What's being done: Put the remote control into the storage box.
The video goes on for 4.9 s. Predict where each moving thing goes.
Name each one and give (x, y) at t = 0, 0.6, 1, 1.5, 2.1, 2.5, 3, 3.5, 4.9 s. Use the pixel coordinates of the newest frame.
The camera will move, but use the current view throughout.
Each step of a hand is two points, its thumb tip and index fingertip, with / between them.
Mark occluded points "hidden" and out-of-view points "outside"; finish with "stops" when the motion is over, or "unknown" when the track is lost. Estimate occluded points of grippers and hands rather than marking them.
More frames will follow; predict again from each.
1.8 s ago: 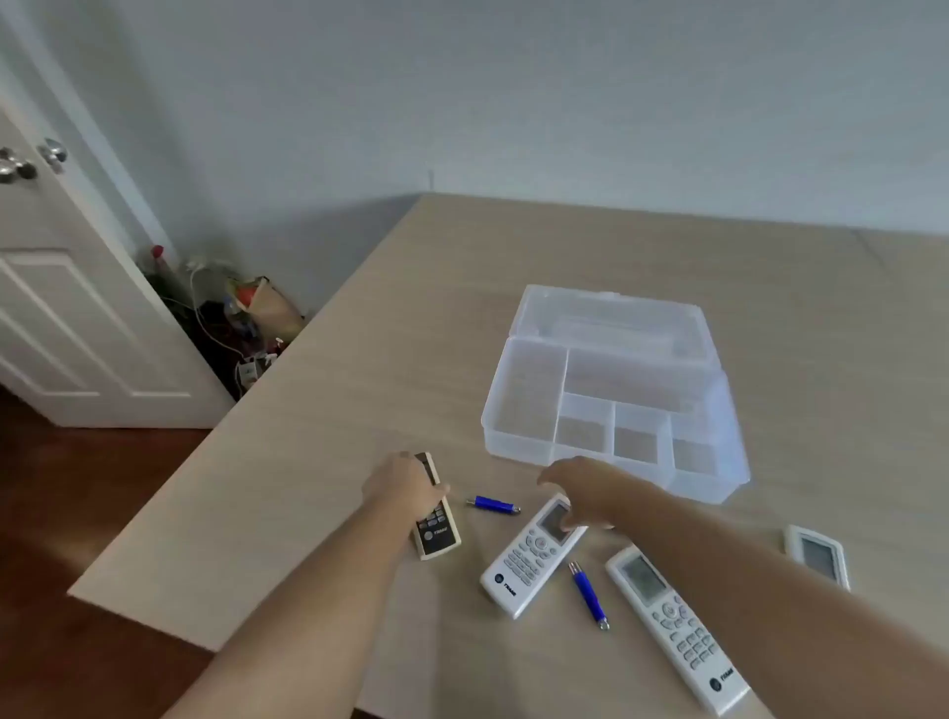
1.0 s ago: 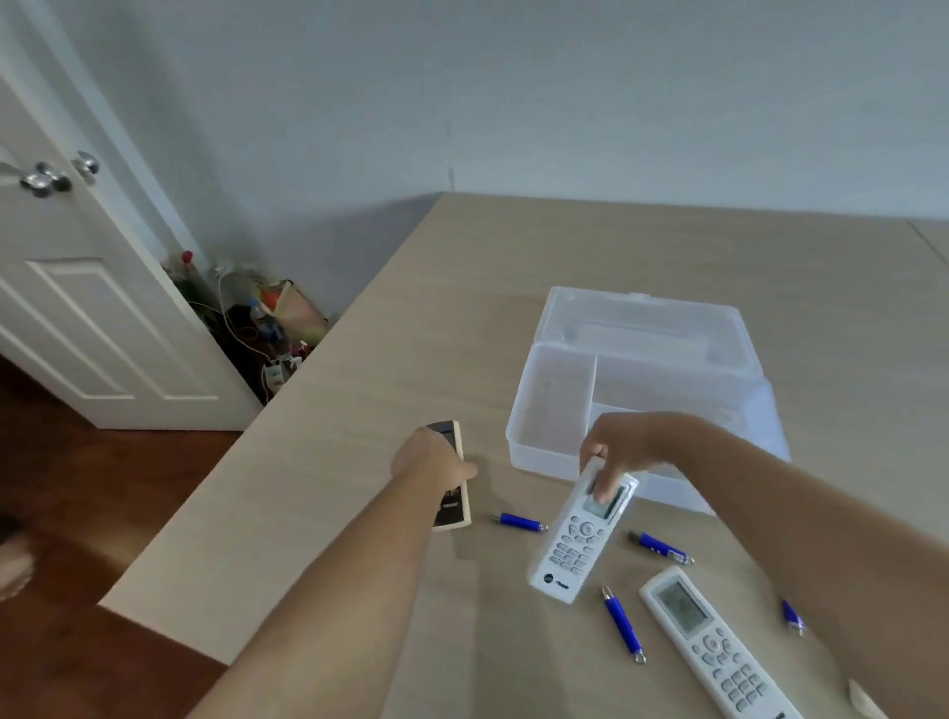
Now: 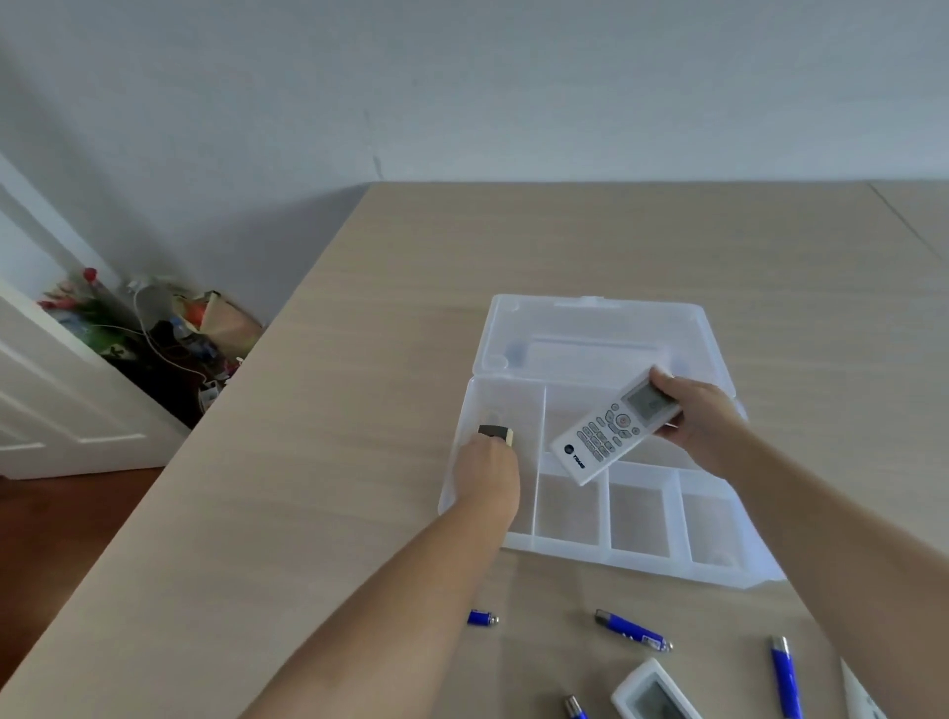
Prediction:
black and cream remote control: (495, 442) (490, 458) (487, 469) stops
white remote control: (617, 426) (638, 417) (617, 434) (606, 430) (628, 447) (628, 447) (628, 447) (628, 447) hidden
white remote control: (658, 698) (658, 698) (658, 698) (658, 698) (658, 698) outside outside (705, 538) (559, 408)
white remote control: (859, 697) (859, 697) (859, 697) (859, 697) (859, 697) outside outside (937, 556) (613, 422)
left hand: (481, 471)/(485, 452) (511, 467)/(510, 462) (528, 482)/(532, 487) (522, 481)/(524, 480) (673, 513)/(678, 482) outside/(724, 693) outside (684, 566)/(699, 535) (593, 418)/(572, 353)
right hand: (648, 371)/(642, 389) (678, 391)/(678, 403) (638, 421)/(655, 432) (610, 452)/(665, 423) (795, 451)/(801, 442) (852, 699)/(871, 620) (873, 703)/(932, 657) (890, 426)/(886, 468) (628, 441)/(674, 426)

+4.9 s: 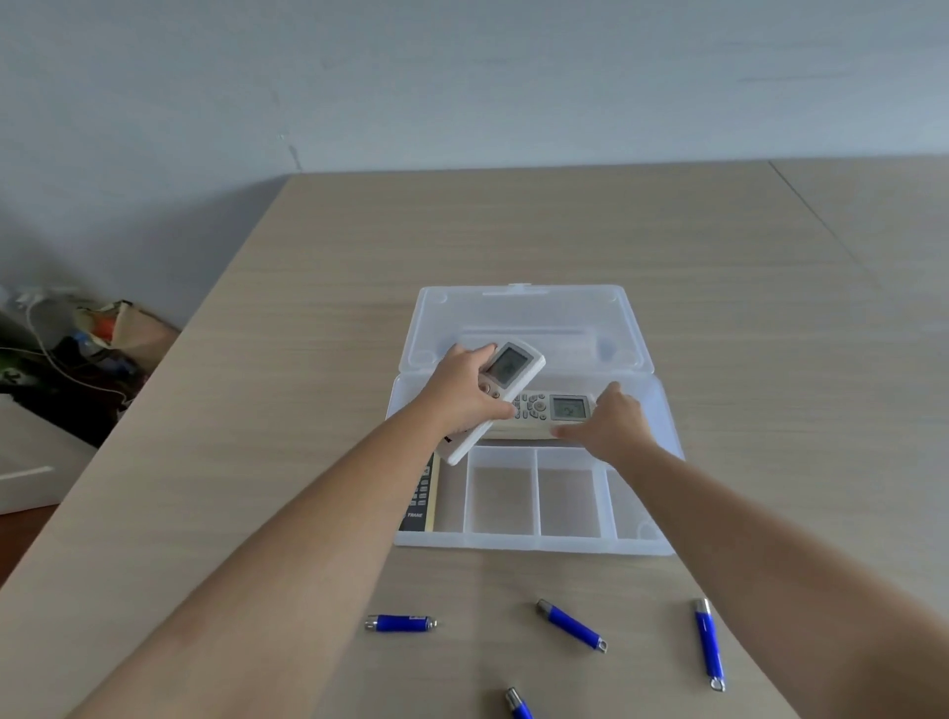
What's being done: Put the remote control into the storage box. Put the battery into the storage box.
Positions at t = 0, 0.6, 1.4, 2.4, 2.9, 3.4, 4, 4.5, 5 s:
white remote control: (489, 400) (537, 405) stops
blue cylindrical battery: (400, 623) (400, 623) (400, 623) (406, 611) (503, 490) (575, 463) (577, 463) (633, 476) hidden
blue cylindrical battery: (517, 706) (517, 706) (517, 706) (518, 621) (632, 481) (663, 492) (662, 501) (660, 509) (660, 509)
left hand: (516, 409)/(495, 344) (541, 425)/(569, 369) (512, 402)/(516, 390) (401, 624)/(396, 611) (506, 494)/(506, 474) (575, 467)/(581, 431) (578, 464)/(584, 429) (637, 485)/(639, 449) (651, 508)/(630, 488)
right hand: (555, 427)/(598, 408) (667, 429)/(662, 395) (627, 395)/(622, 375) (494, 640)/(517, 652) (634, 477)/(635, 475) (661, 505)/(664, 507) (675, 496)/(666, 500) (680, 457)/(662, 448) (690, 504)/(693, 478)

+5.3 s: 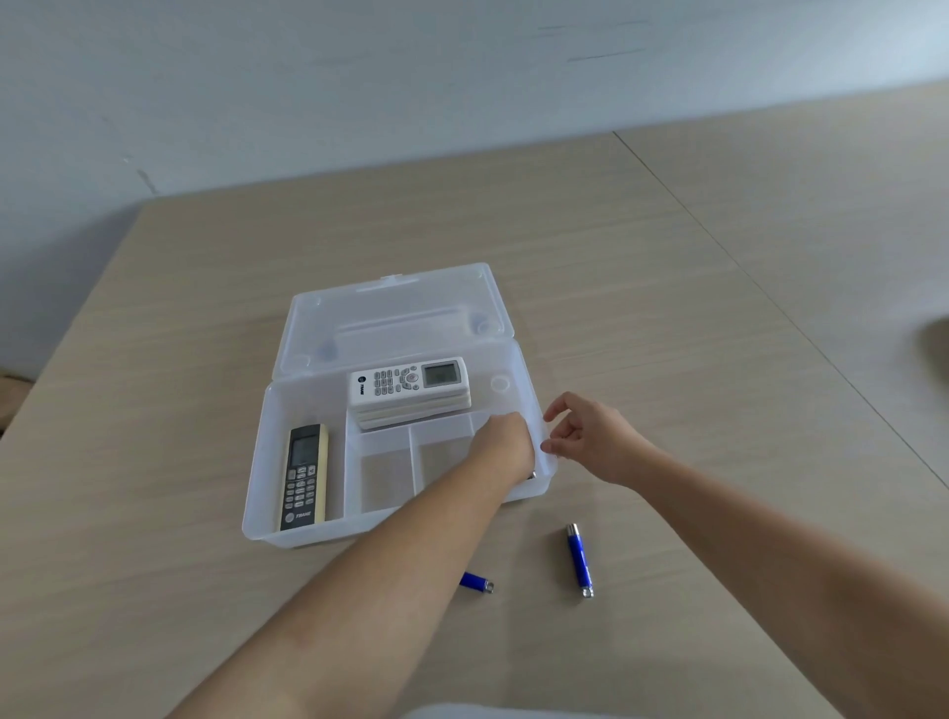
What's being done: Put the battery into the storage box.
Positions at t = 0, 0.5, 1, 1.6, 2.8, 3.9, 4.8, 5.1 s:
blue cylindrical battery: (473, 583) (473, 583) (473, 583) (474, 579) (459, 441) (481, 422) hidden hidden
blue cylindrical battery: (578, 559) (578, 559) (578, 559) (583, 572) (525, 427) (507, 466) stops
left hand: (513, 456)/(510, 441) (518, 445)/(526, 440) (515, 436)/(517, 426) (466, 576)/(468, 555) (458, 456)/(467, 438) (485, 435)/(481, 401) (510, 451)/(510, 443) (504, 466)/(510, 442)
right hand: (545, 445)/(547, 424) (545, 445)/(548, 424) (551, 432)/(553, 428) (561, 541)/(577, 521) (524, 425)/(515, 426) (534, 408)/(517, 410) (542, 427)/(541, 411) (542, 428)/(541, 411)

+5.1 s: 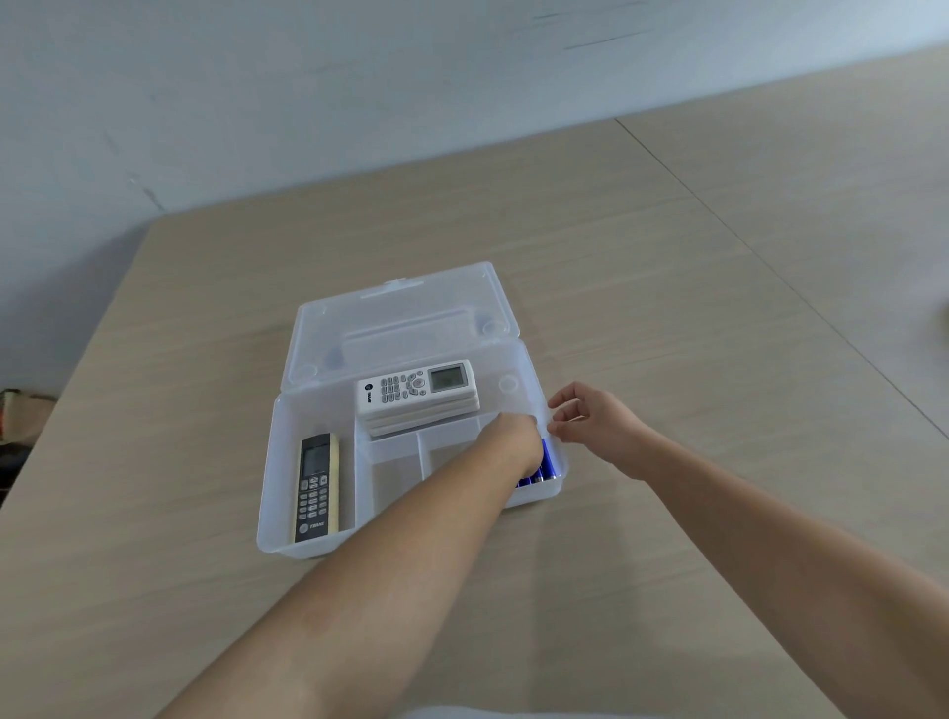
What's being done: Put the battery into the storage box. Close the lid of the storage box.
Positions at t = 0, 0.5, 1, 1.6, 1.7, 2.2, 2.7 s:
translucent storage box lid: (399, 323) (399, 323) (403, 318) (400, 295) (397, 280) (379, 314) (416, 439)
left hand: (515, 468)/(520, 443) (512, 447)/(514, 444) (289, 326)/(291, 327) (296, 355)/(259, 367) (297, 346)/(266, 351) (257, 299)/(255, 296) (353, 548)/(350, 486)
right hand: (552, 428)/(550, 411) (551, 424)/(551, 411) (495, 311)/(506, 298) (497, 319)/(518, 298) (496, 307)/(506, 290) (462, 264)/(465, 250) (532, 511)/(498, 481)

